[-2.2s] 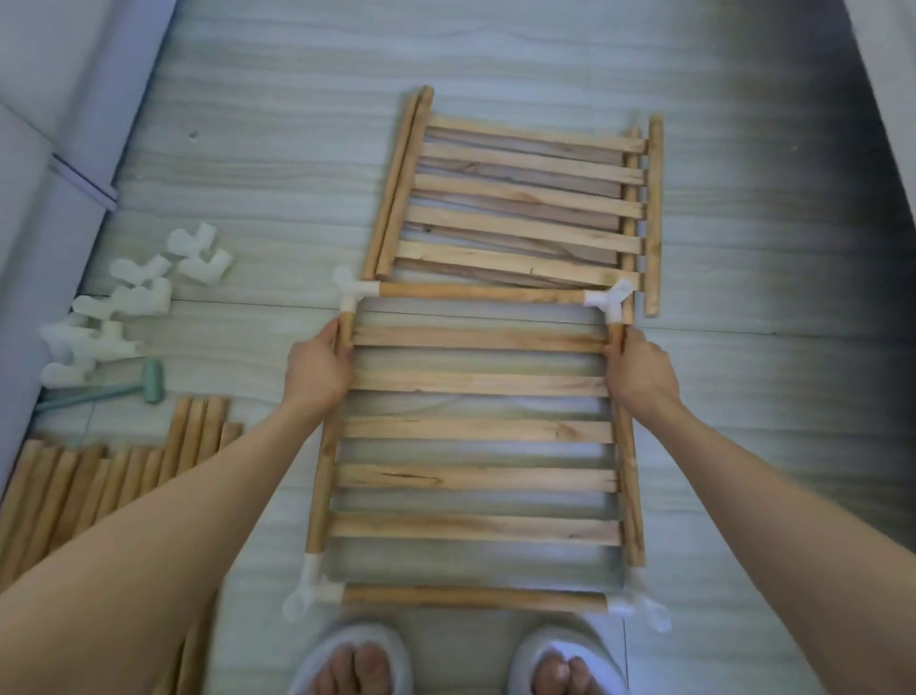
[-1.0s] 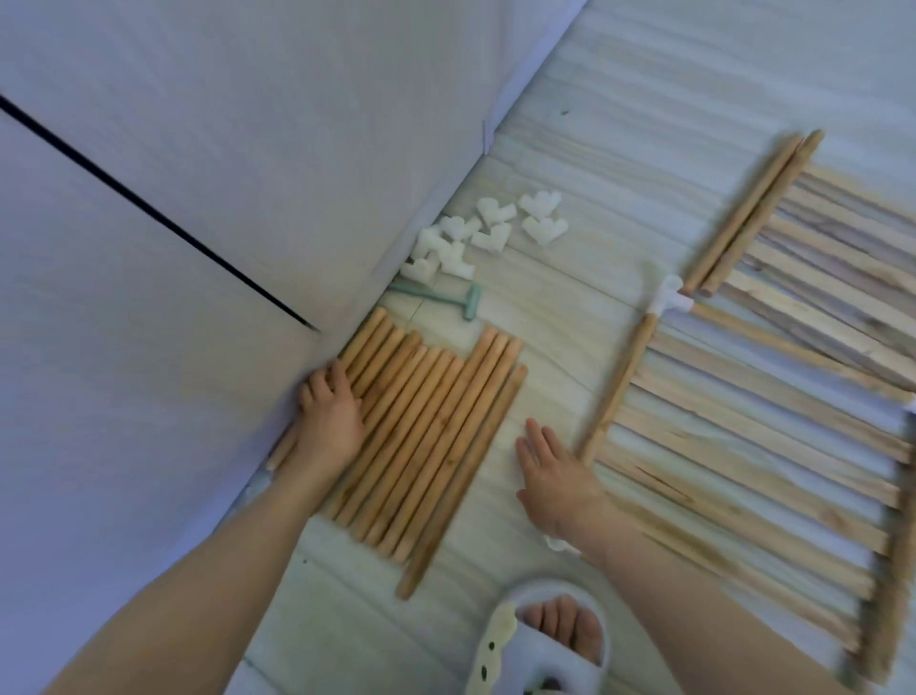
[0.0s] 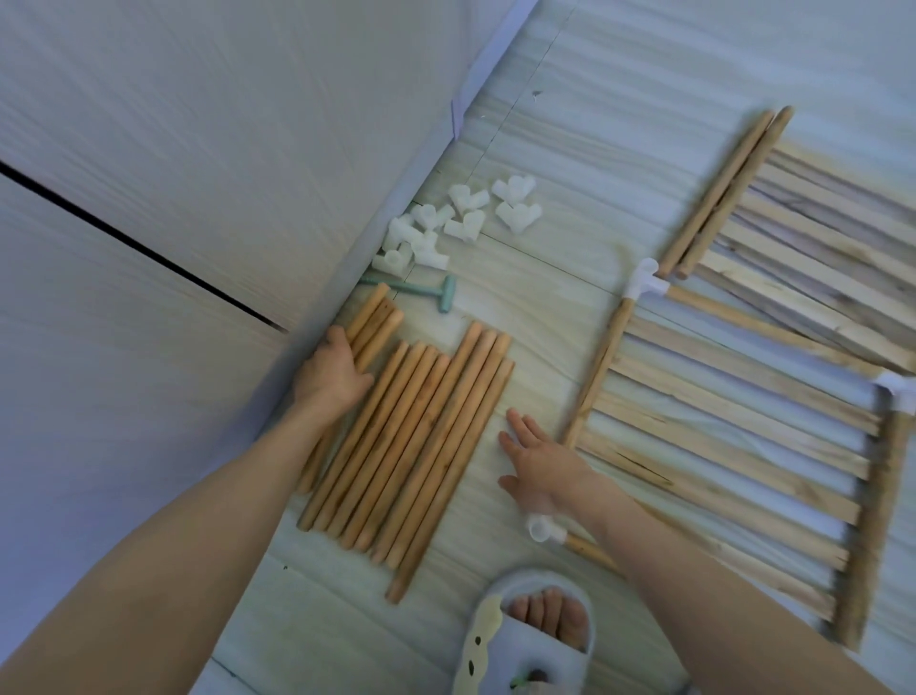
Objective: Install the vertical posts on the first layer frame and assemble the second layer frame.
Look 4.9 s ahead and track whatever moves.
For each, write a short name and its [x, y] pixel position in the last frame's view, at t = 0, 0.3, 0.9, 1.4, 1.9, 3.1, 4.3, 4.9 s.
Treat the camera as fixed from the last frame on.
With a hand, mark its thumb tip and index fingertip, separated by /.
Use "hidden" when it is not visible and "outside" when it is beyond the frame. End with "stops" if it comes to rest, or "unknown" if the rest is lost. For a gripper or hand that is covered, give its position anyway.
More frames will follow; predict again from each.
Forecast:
round wooden post: [352, 390] [449, 379] outside outside outside outside outside outside
round wooden post: [348, 375] [463, 360] outside outside outside outside outside outside
round wooden post: [339, 367] [453, 349] [835, 509] [850, 566] [816, 566] [913, 634] outside [665, 360]
round wooden post: [335, 361] [449, 346] [845, 527] [821, 578] [789, 578] [883, 637] outside [665, 370]
left hand: [370, 371]/[341, 340] [482, 345]/[468, 310] outside [915, 556]/outside [882, 559]/[890, 511] outside outside [709, 376]/[717, 366]
right hand: [500, 472]/[500, 425] [524, 376]/[509, 389] outside outside outside outside outside outside

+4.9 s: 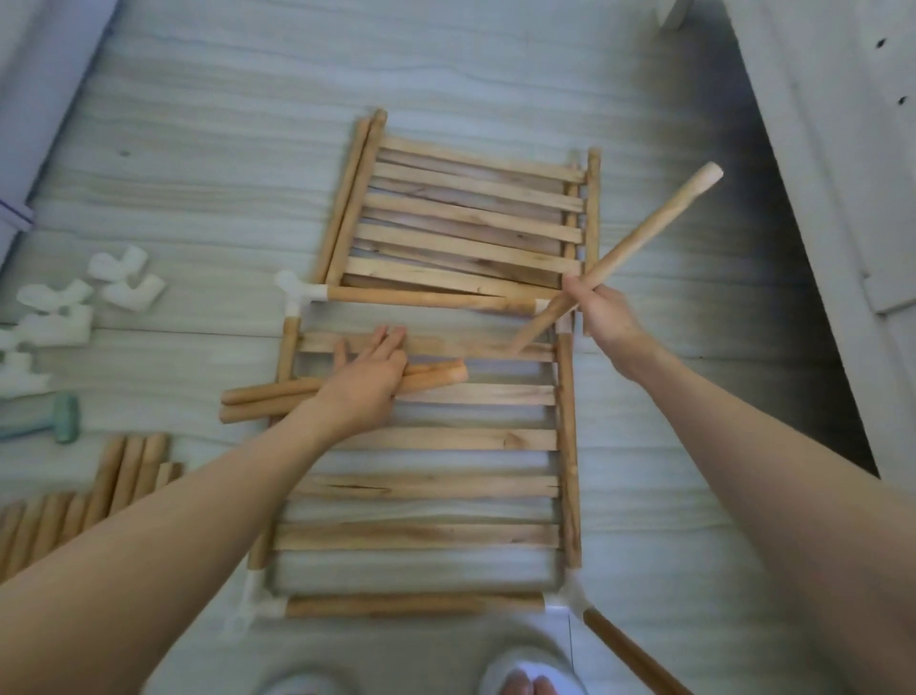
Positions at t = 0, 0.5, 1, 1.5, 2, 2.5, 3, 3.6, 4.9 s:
slatted wooden frame with white corner connectors: [424, 444] [409, 474] [393, 460] stops
round wooden post: [615, 258] [589, 300] [664, 250] [612, 250] [616, 245] [564, 238] stops
round wooden post: [341, 384] [338, 422] [345, 410] [342, 412] [344, 411] [69, 241] [48, 234] [119, 211] [66, 196]
round wooden post: [345, 394] [339, 435] [348, 424] [345, 426] [346, 422] [74, 269] [63, 266] [129, 242] outside
left hand: [385, 382]/[396, 366] [381, 424]/[392, 405] [387, 409]/[402, 387] [389, 414]/[400, 396] [386, 409]/[402, 387] [125, 223]/[131, 215] [133, 225]/[126, 215] [220, 218]/[214, 203] [79, 361]/[133, 406]
right hand: [562, 273]/[545, 294] [555, 311]/[539, 336] [593, 268]/[582, 289] [563, 296]/[562, 303] [562, 310]/[560, 317] [408, 467]/[425, 382] [413, 472]/[426, 382] [411, 472]/[426, 380] [442, 476]/[411, 420]

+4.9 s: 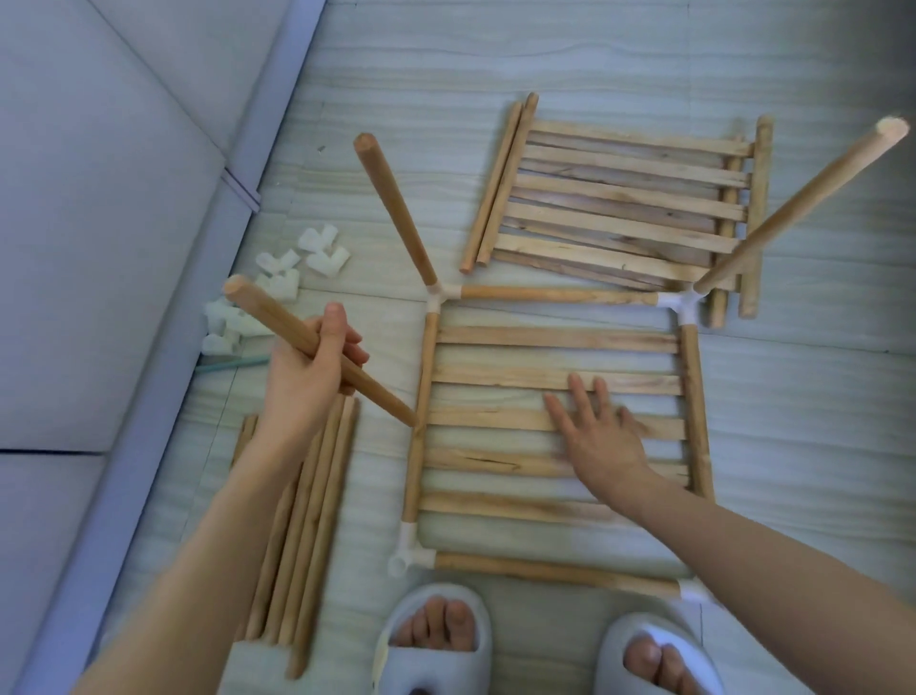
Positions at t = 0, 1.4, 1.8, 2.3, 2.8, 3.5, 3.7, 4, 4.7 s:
round wooden post: [322, 351] [304, 503] [328, 531] [346, 527] [344, 549] [362, 548] stops
white plastic corner connector: [250, 324] [250, 324] [250, 324] [250, 324] [250, 324] [250, 324] [250, 324] [251, 323] [292, 318]
left hand: [332, 301]/[359, 340] [348, 450]/[352, 487] [375, 473]/[375, 505] [387, 516]/[390, 498] [382, 530]/[393, 506] [327, 465]/[340, 416] [286, 380]/[289, 335] [251, 338]/[251, 318] [264, 334]/[251, 327]
right hand: [575, 441]/[548, 386] [554, 518]/[522, 477] [560, 519]/[525, 479] [562, 519]/[526, 480] [582, 519]/[528, 481] [511, 448]/[489, 409] [478, 406]/[464, 358] [485, 431]/[471, 374] [357, 340]/[359, 302]

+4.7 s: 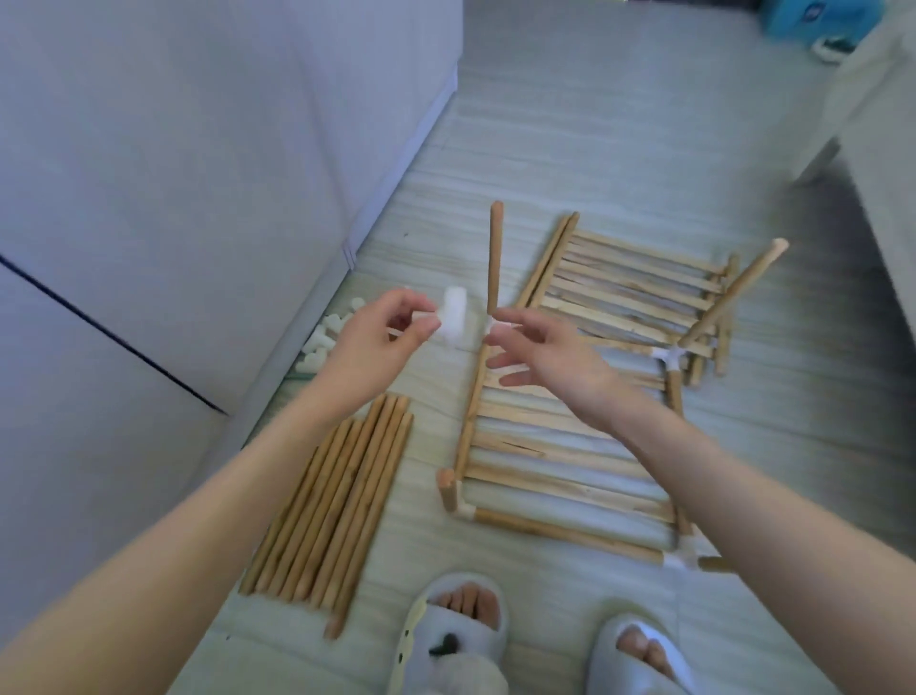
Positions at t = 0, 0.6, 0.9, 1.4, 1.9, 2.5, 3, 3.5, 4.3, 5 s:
white plastic corner connector: [447, 317] [445, 365] [445, 439] [450, 459] [450, 470] [452, 476] [465, 461] [475, 457] [473, 448] [468, 461]
left hand: [441, 318]/[438, 312] [431, 362]/[441, 336] [427, 441]/[427, 388] [452, 499]/[466, 471] [458, 487]/[468, 477] [454, 491]/[467, 468] [462, 481]/[482, 460] [467, 416]/[493, 429] [464, 446]/[482, 460] [452, 460]/[462, 470]
right hand: [491, 329]/[486, 314] [457, 361]/[460, 334] [453, 433]/[471, 422] [455, 459]/[480, 451] [442, 485]/[451, 450] [438, 481]/[451, 462] [450, 489]/[459, 441] [479, 486]/[500, 478] [469, 470]/[485, 467] [459, 482]/[494, 495]

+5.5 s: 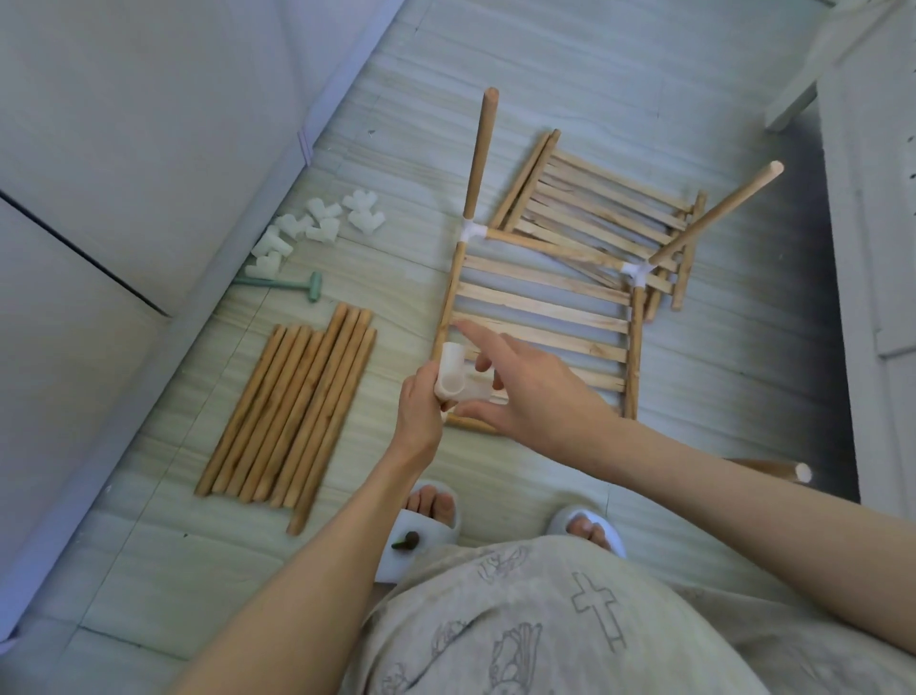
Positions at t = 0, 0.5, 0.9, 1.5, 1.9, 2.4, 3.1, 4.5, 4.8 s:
round wooden post: [442, 403] [448, 400] [435, 403] [414, 435] stops
white plastic corner connector: [457, 377] [463, 376] [452, 385] [414, 402] stops
slatted wooden shelf panel: [610, 216] [610, 216] [610, 216] [610, 216] [610, 216] [612, 219] [630, 132] [761, 207] [735, 204]
left hand: [435, 370]/[447, 386] [441, 366]/[445, 383] [429, 356]/[456, 381] [564, 246]/[563, 243] [526, 299]/[532, 263] [511, 249]/[522, 223] [519, 243]/[526, 219] [567, 102]/[551, 163] [529, 126]/[509, 175]
right hand: [450, 399]/[448, 320] [456, 390]/[442, 341] [456, 401]/[430, 338] [617, 327]/[610, 287] [605, 270]/[604, 250] [563, 240]/[569, 246] [577, 158]/[582, 153] [657, 370]/[655, 326] [665, 372]/[681, 313]

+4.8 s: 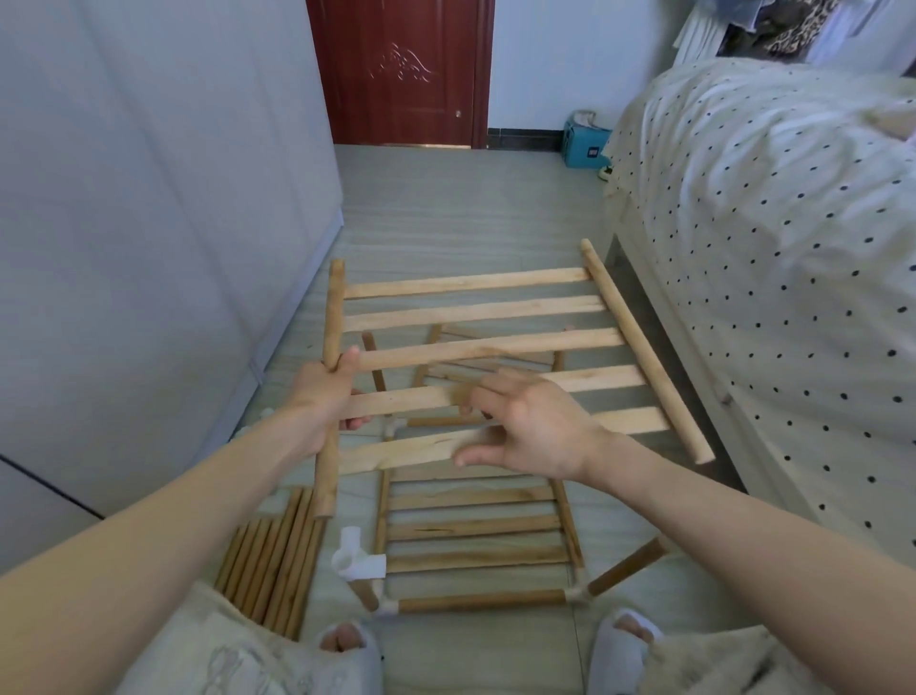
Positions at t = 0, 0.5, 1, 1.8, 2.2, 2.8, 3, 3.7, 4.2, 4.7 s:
white plastic corner connector: [355, 559] [355, 559] [355, 559] [355, 559] [367, 556] [371, 562] [380, 565] [400, 591] [395, 583] [392, 577]
slatted wooden shelf panel: [491, 348] [505, 362] [529, 424] [522, 398] [499, 401] [506, 403] [503, 398] [501, 414] [501, 427] [493, 434]
left hand: [357, 342]/[359, 368] [372, 351]/[376, 381] [410, 392]/[417, 420] [353, 436]/[341, 445] [362, 522]/[341, 489] [356, 545]/[359, 531] [364, 546]/[369, 532] [368, 480]/[395, 492] [375, 478]/[397, 502] [373, 485]/[397, 505]
right hand: [455, 459]/[474, 420] [451, 426]/[460, 391] [440, 465]/[463, 464] [426, 435]/[445, 432] [404, 444]/[421, 438] [415, 450]/[431, 443] [416, 452]/[433, 448] [425, 466]/[435, 455] [415, 507]/[421, 457] [392, 605]/[406, 502]

